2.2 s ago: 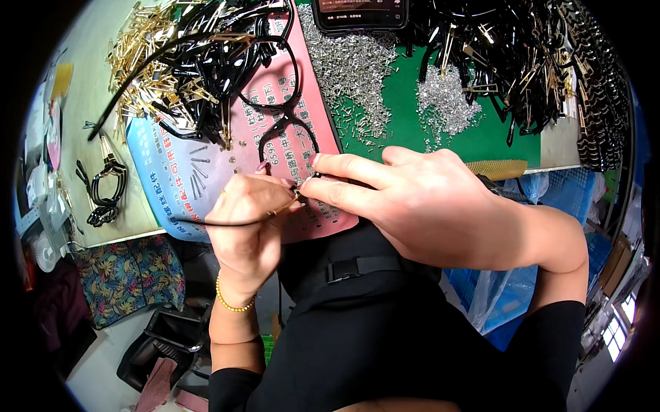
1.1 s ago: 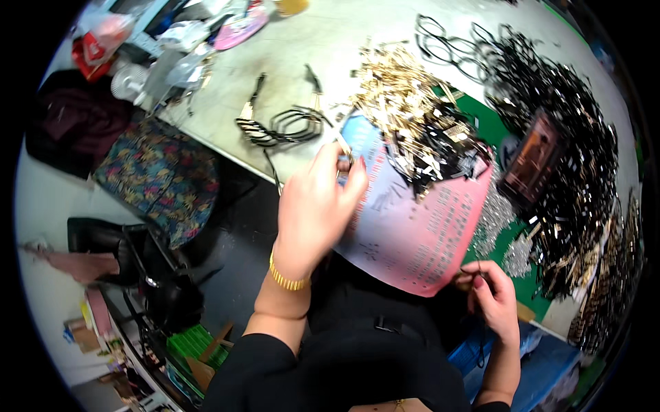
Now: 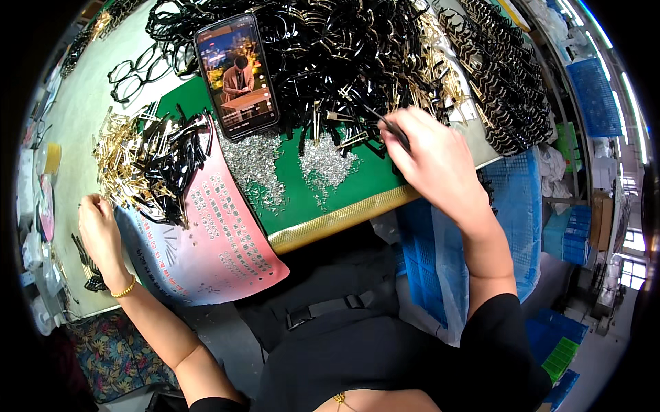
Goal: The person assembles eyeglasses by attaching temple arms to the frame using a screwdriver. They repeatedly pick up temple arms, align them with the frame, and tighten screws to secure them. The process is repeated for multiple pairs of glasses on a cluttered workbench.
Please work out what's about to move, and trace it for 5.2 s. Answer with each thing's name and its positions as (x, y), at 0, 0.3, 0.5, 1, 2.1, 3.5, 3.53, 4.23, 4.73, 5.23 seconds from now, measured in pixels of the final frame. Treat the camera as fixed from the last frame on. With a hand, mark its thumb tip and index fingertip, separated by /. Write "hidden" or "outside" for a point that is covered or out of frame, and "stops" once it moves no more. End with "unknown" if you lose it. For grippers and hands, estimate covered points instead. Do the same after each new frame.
black electric screwdriver: (400, 139) (329, 77) (362, 80) (363, 220) hidden (358, 243) (357, 247) (278, 206) (185, 153) (328, 200)
black and gold temple arm: hidden hidden hidden (310, 232) (329, 271) (285, 181) (285, 182) (180, 221) (119, 209) (104, 193)
left hand: (100, 199)/(97, 198) (115, 203)/(119, 191) (167, 224)/(167, 198) (291, 253)/(302, 225) (294, 282)/(304, 273) (284, 224)/(290, 216) (284, 224)/(290, 216) (213, 238)/(201, 216) (119, 206)/(120, 200) (108, 202)/(102, 183)
right hand: (389, 135)/(395, 128) (329, 88)/(344, 81) (363, 88)/(371, 83) (328, 234)/(338, 223) (339, 279)/(346, 253) (327, 233)/(303, 211) (324, 233)/(301, 211) (277, 217)/(263, 188) (205, 158)/(197, 147) (291, 218)/(302, 202)

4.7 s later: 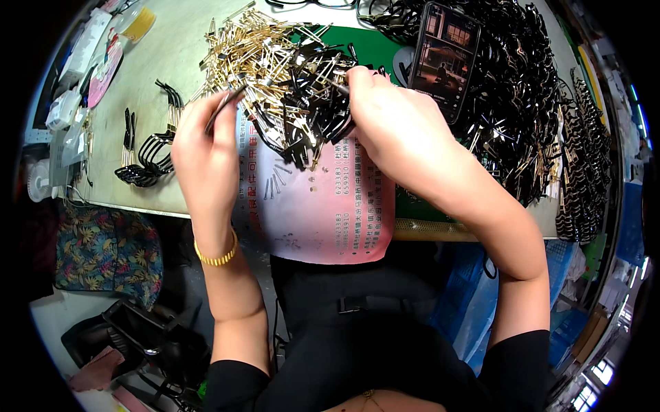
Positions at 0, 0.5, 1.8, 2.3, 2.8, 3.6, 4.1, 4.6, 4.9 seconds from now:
black electric screwdriver: (349, 93) (487, 214) (489, 251) hidden hidden (471, 266) (563, 140) (572, 147) (510, 249)
black and gold temple arm: (223, 105) (217, 76) (404, 288) (415, 244) (412, 245) (420, 258) (316, 195) (336, 197) (294, 234)
black and gold temple arm: hidden hidden (473, 243) (431, 189) (429, 190) (440, 200) (286, 133) (305, 135) (241, 179)
left hand: (229, 102)/(228, 96) (215, 90)/(220, 63) (430, 258)/(432, 249) (419, 227)/(422, 217) (412, 224)/(415, 212) (408, 225)/(422, 205) (310, 172)/(313, 152) (329, 173)/(333, 159) (305, 189)/(302, 154)
right hand: (370, 111)/(367, 95) (454, 215)/(464, 205) (454, 248)/(466, 234) (469, 236)/(457, 211) (467, 232)/(453, 205) (451, 259)/(443, 216) (554, 102)/(551, 109) (574, 92)/(572, 105) (498, 196)/(487, 199)

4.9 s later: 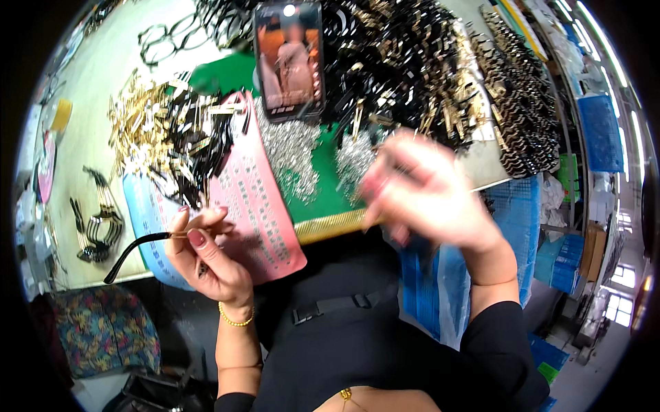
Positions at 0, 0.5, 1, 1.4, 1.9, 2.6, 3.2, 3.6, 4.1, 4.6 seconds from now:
black electric screwdriver: (412, 221) hidden hidden hidden hidden (392, 185) hidden hidden hidden (399, 209)
black and gold temple arm: (203, 270) (263, 224) (205, 201) (247, 208) (291, 214) (266, 207) (169, 203) (156, 260) (242, 317) (231, 287)
black and gold temple arm: (144, 240) (231, 167) (158, 177) (209, 171) (223, 169) (241, 167) (194, 113) (194, 113) (185, 113) (166, 115)
black eyeglass frame front: hidden (272, 231) (272, 230) (278, 261) (281, 266) (280, 264) (249, 206) (249, 206) (246, 188) (245, 181)
left hand: (198, 230)/(188, 201) (244, 199)/(253, 182) (217, 185)/(220, 172) (247, 200)/(250, 193) (252, 219)/(260, 196) (259, 206)/(263, 193) (159, 200)/(163, 162) (184, 249)/(180, 237) (272, 263)/(258, 267) (266, 250)/(255, 246)
right hand: (369, 172)/(369, 177) (367, 217)/(335, 195) (368, 212)/(323, 185) (348, 233)/(304, 209) (327, 217)/(280, 203) (306, 211)/(284, 185) (372, 210)/(337, 186) (354, 204)/(327, 184) (368, 209)/(323, 185) (333, 240)/(276, 225)

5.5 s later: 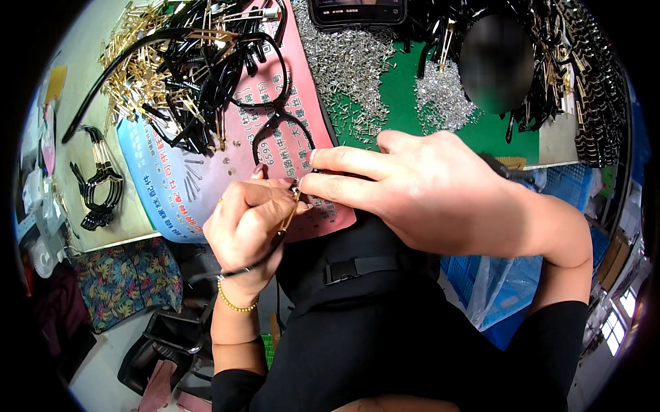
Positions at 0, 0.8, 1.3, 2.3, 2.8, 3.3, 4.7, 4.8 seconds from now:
black electric screwdriver: (493, 167) (465, 187) (449, 198) (450, 176) (450, 164) (564, 140) (508, 212) (529, 102)
stack of assembled eyeglasses: (99, 192) (99, 192) (101, 193) (580, 29) hidden hidden hidden hidden
black and gold temple arm: (263, 257) (265, 241) hidden hidden hidden hidden hidden hidden
left hand: (297, 202)/(289, 198) (297, 213)/(289, 208) (130, 187)/(85, 190) unknown
right hand: (386, 198)/(322, 180) (364, 200)/(329, 159) (437, 172)/(409, 155) (441, 147)/(382, 161) (447, 168)/(397, 157) (553, 119)/(551, 116) (478, 139)/(479, 127) (504, 80)/(512, 69)

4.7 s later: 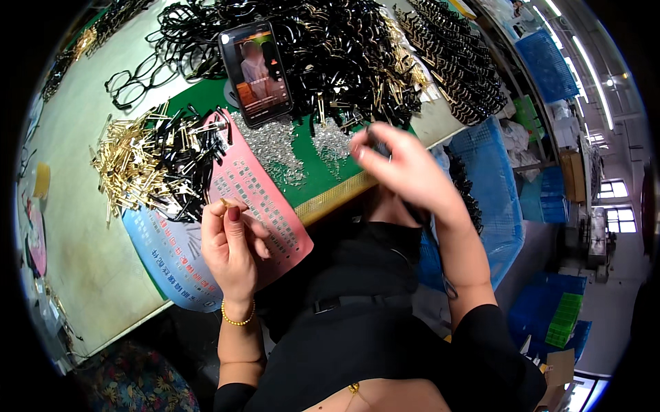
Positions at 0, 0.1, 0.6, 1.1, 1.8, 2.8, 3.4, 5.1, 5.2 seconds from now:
black electric screwdriver: (397, 180) (379, 113) (401, 109) (377, 182) (383, 183) hidden (373, 210) (316, 165) (313, 164)
black and gold temple arm: hidden hidden (350, 96) (359, 188) (372, 191) (286, 175) (294, 170) (107, 163) (105, 170)
left hand: (229, 209)/(241, 206) (237, 205)/(244, 200) (269, 216)/(267, 207) (336, 224)/(337, 195) (341, 222)/(345, 196) (296, 209)/(295, 202) (299, 207)/(298, 194) (112, 176)/(111, 162) (111, 182)/(112, 166)
right hand: (352, 151)/(353, 146) (357, 111)/(361, 102) (364, 116)/(370, 112) (347, 193)/(350, 182) (356, 197)/(358, 192) (363, 183)/(336, 172) (332, 197)/(308, 188) (251, 185)/(238, 171) (248, 183)/(236, 169)

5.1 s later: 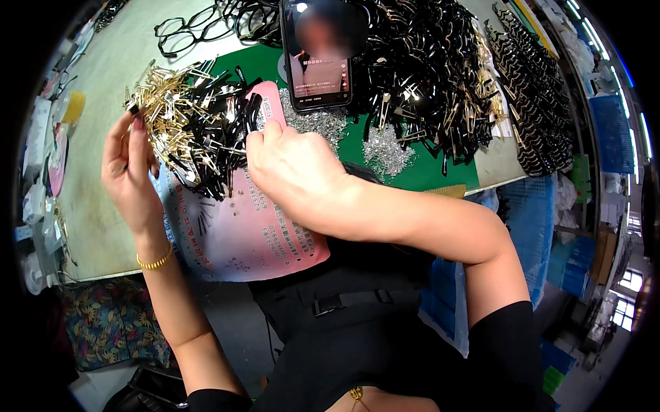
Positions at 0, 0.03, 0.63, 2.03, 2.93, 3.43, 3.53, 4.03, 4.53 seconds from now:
black electric screwdriver: (363, 173) (361, 171) (414, 207) hidden (415, 249) (488, 105) (499, 126) (502, 130) (363, 249)
black and gold temple arm: (134, 111) (130, 119) (328, 295) (310, 284) (347, 254) (210, 232) (204, 230) (199, 240) (262, 270)
black and gold temple arm: hidden hidden (384, 199) (314, 186) (342, 176) (195, 166) (189, 159) (186, 160) (244, 180)
left hand: (136, 127)/(140, 111) (132, 134)/(139, 116) (341, 238)/(348, 227) (322, 217)/(324, 211) (331, 216)/(332, 194) (226, 184)/(231, 171) (216, 182)/(220, 169) (216, 186)/(221, 164) (265, 207)/(271, 189)
right hand: (285, 172)/(275, 154) (283, 170)/(273, 152) (381, 190)/(388, 191) (408, 209)/(384, 192) (375, 217)/(357, 196) (470, 94)/(466, 96) (480, 64)/(482, 80) (497, 73)/(494, 77) (347, 254)/(346, 235)

